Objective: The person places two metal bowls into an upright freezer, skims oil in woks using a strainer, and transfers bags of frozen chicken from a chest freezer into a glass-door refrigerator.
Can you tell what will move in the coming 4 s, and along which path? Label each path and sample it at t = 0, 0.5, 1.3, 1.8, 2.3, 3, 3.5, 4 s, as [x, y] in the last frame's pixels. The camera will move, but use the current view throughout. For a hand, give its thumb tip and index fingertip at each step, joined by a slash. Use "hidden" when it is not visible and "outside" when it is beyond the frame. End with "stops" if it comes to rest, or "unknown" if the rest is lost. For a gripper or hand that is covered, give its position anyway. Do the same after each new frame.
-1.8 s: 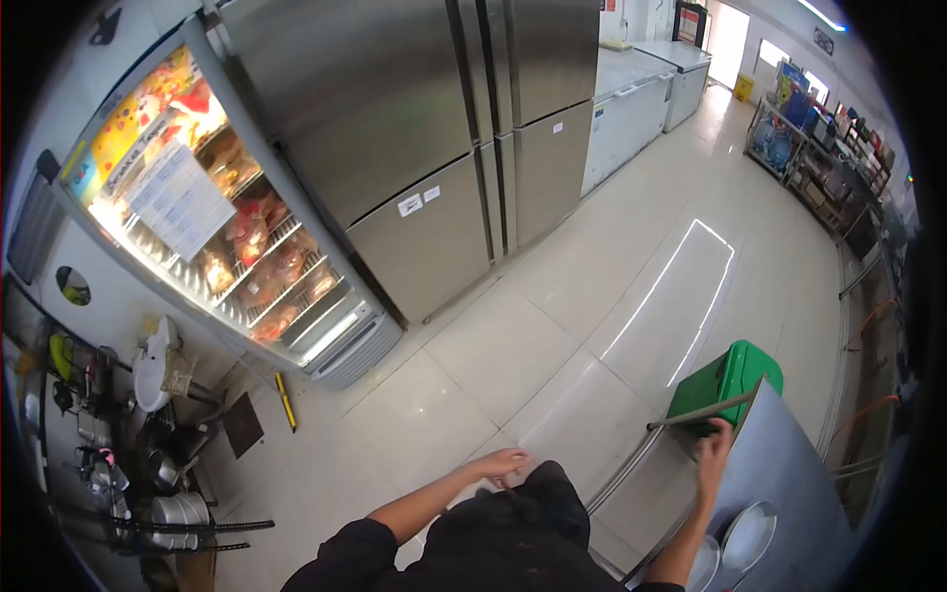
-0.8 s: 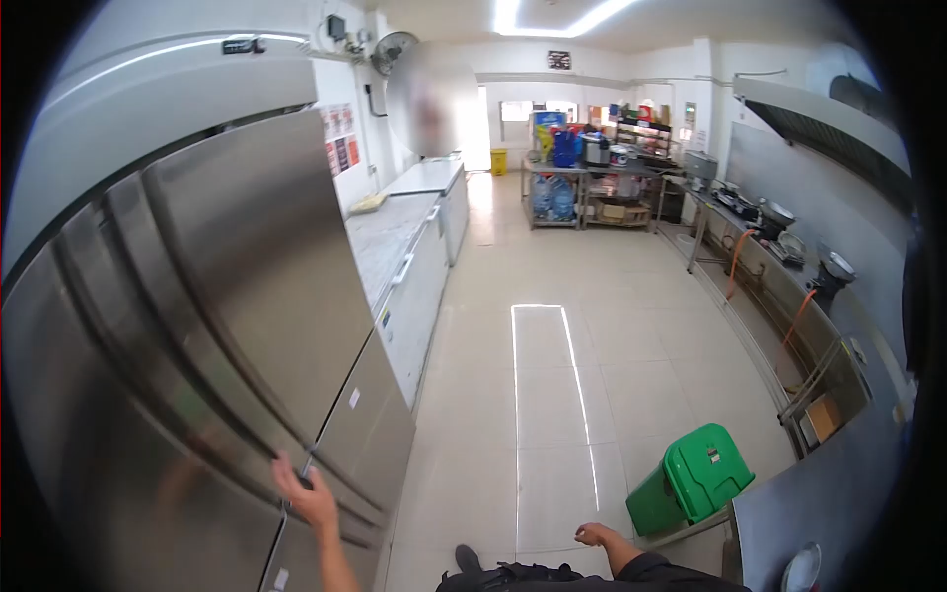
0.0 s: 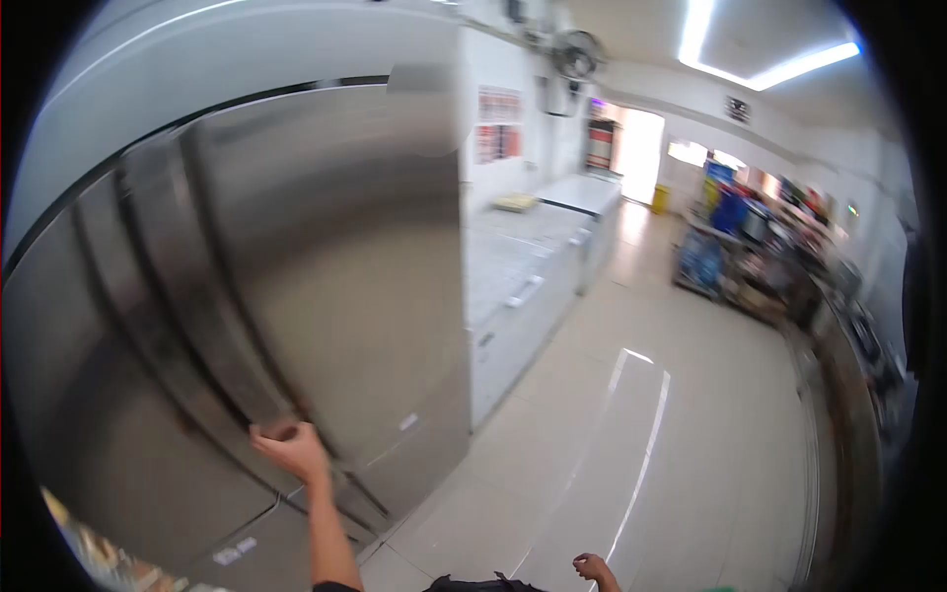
right upper steel freezer door: [333, 274] [555, 259] [536, 226] [424, 238] stops
left upper steel freezer door: [104, 400] [104, 400] [104, 400] [94, 393] [95, 507] hidden hidden hidden
left hand: [293, 428]/[256, 424] [426, 500]/[418, 479] [262, 449]/[239, 444] [249, 427]/[227, 440] [277, 500]/[258, 516] unknown
right hand: [573, 562]/[574, 563] [705, 375]/[686, 361] [635, 353]/[658, 345] [464, 452]/[465, 441] [451, 486]/[451, 485] [414, 481]/[415, 482] [447, 495]/[450, 496] [449, 499]/[442, 498]

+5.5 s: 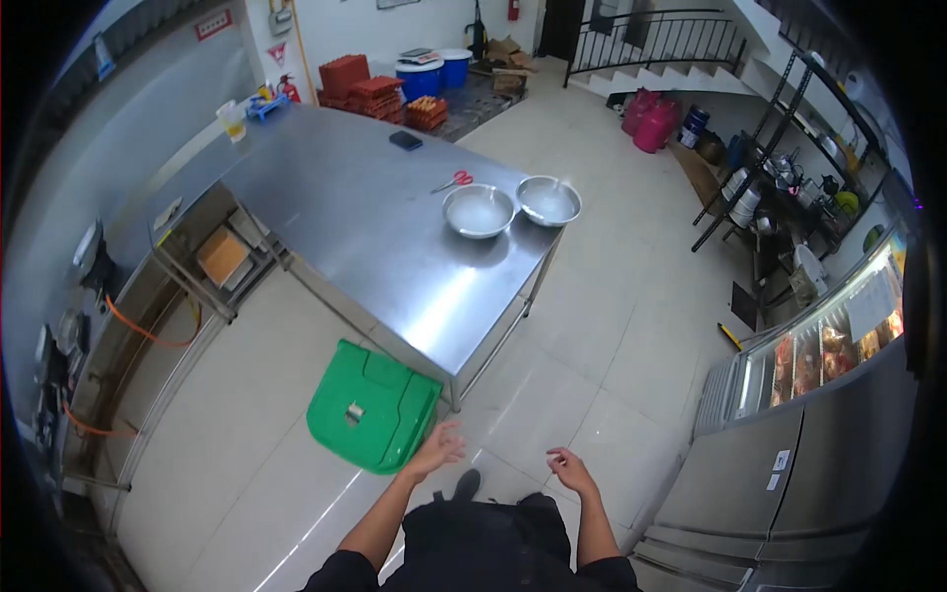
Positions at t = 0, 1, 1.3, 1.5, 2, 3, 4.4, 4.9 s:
round metal bowl: [478, 210] [494, 189] [489, 188] [489, 188] [519, 196] [738, 431] outside outside
round metal bowl: [549, 200] [549, 200] [548, 197] [548, 202] [584, 229] [708, 530] hidden hidden
left hand: [461, 439]/[457, 424] [472, 209]/[463, 220] [462, 205]/[463, 216] [460, 202]/[460, 214] [488, 199]/[486, 213] [739, 403]/[729, 408] outside outside
right hand: [549, 462]/[549, 452] [592, 220]/[591, 222] [568, 197]/[567, 207] [571, 198]/[563, 209] [610, 227]/[602, 241] [706, 557]/[693, 551] unknown

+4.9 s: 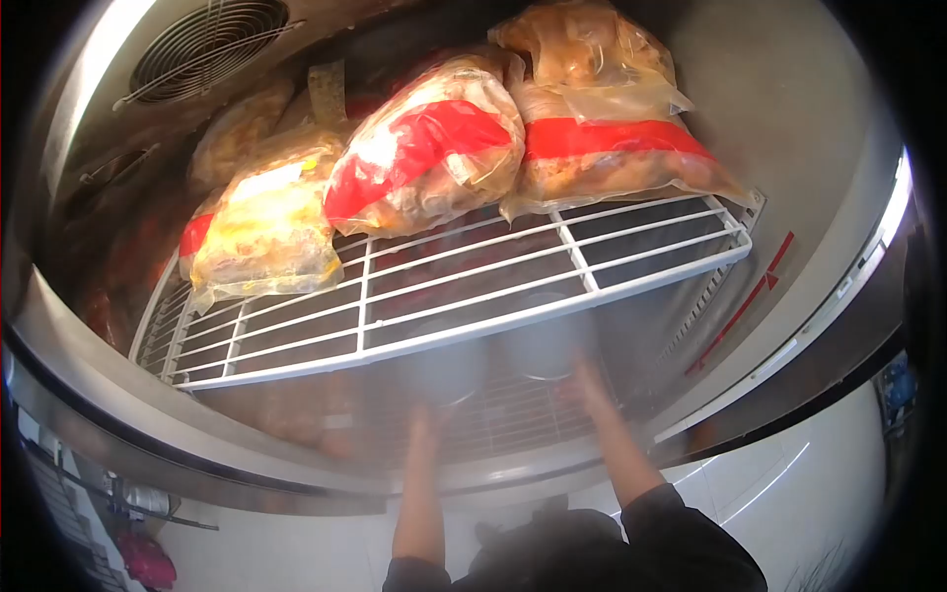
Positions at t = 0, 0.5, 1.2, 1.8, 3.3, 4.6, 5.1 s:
right upper steel freezer door: [843, 385] [843, 385] [837, 253] [869, 277] hidden hidden hidden
left hand: [421, 397]/[423, 391] [413, 415]/[434, 407] [560, 550]/[555, 546] outside outside unknown
right hand: [577, 348]/[571, 361] [614, 448]/[593, 449] [887, 397]/[882, 392] unknown

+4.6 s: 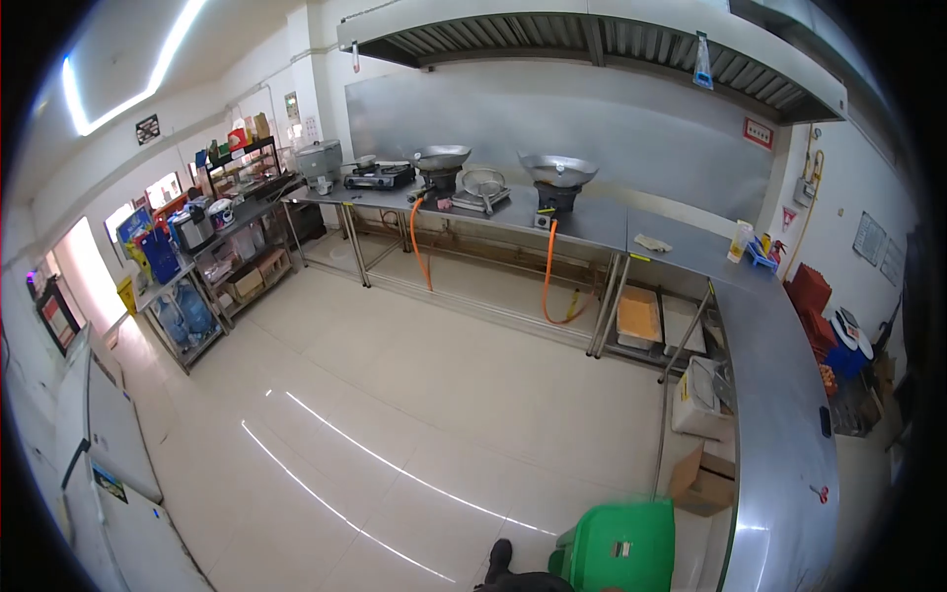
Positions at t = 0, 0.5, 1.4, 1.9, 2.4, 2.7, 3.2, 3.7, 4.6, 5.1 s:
small mesh strainer: [488, 188] [488, 188] [488, 188] [488, 188] [488, 188] [488, 188] [481, 180] [524, 140] [546, 171] [534, 165]
left hand: outside/[431, 588] [419, 478]/[419, 481] [441, 317]/[440, 323] [454, 285]/[453, 290] [448, 239]/[448, 244] [442, 252]/[443, 259] [447, 247]/[447, 253] [460, 244]/[458, 249] [457, 250]/[456, 255] [465, 243]/[463, 248]
right hand: [593, 581]/[591, 584] [502, 405]/[502, 405] [523, 314]/[523, 322] [510, 241]/[508, 244] [473, 181]/[473, 181] [468, 190]/[469, 188] [481, 177]/[478, 179] [530, 140]/[531, 145] [546, 164]/[550, 165] [541, 155]/[545, 158]

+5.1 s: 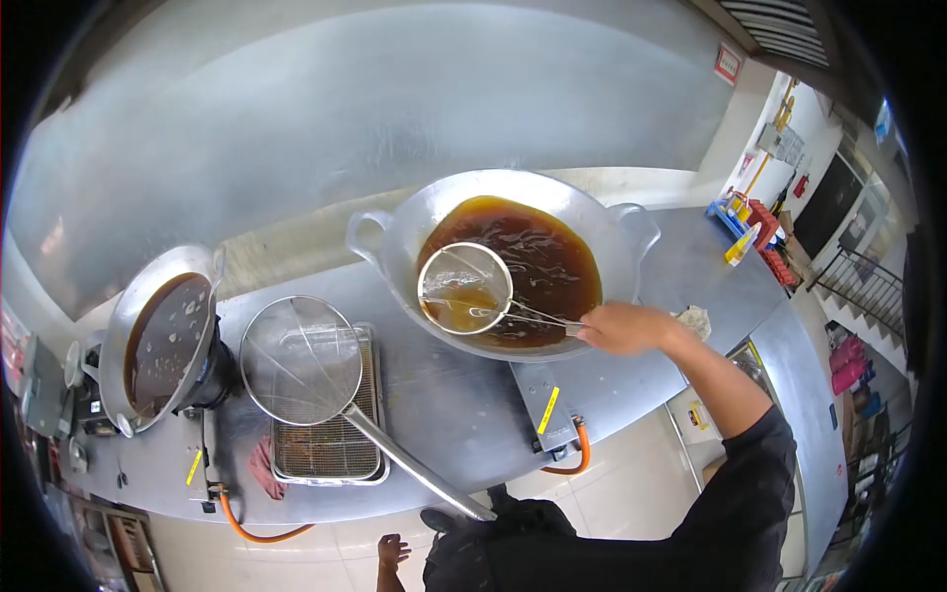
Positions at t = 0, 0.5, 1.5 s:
small mesh strainer: [465, 289] [470, 198] [316, 364]
left hand: [399, 536]/[397, 535] [391, 531]/[391, 533] outside
right hand: [583, 335]/[598, 340] [557, 297]/[561, 304] [367, 413]/[362, 403]

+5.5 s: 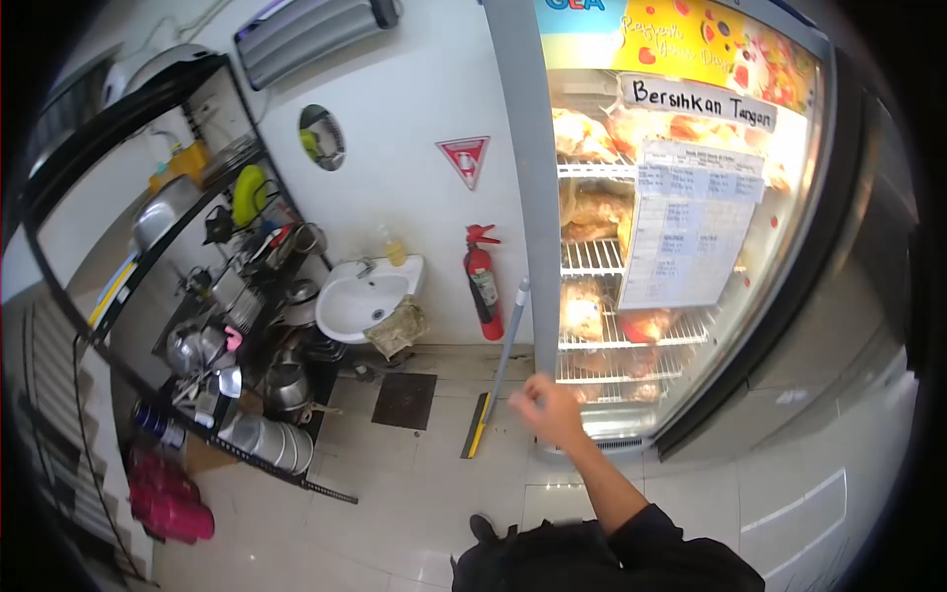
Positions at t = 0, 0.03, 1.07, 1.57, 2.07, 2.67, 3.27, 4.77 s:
glass refrigerator door: [658, 244] [658, 244] [825, 366] [831, 246] stops
tall chicken bag with orange print: [644, 133] [644, 133] [644, 133] [644, 133] [644, 133] [644, 133] [638, 110] [606, 85]
chicken bag with red stripe: hidden hidden [702, 121] [702, 121] [702, 121] [702, 121] [702, 121] [714, 106]
left hand: [440, 588]/[442, 589] [426, 578]/[429, 579] [534, 399]/[538, 393] [640, 188]/[636, 167] [646, 186]/[639, 171] stops
right hand: [515, 403]/[533, 394] [525, 383]/[544, 375] [720, 547]/[725, 562] [791, 539]/[794, 553] [771, 507]/[771, 518] [788, 256]/[791, 256] [627, 64]/[636, 70] [704, 91]/[706, 82]

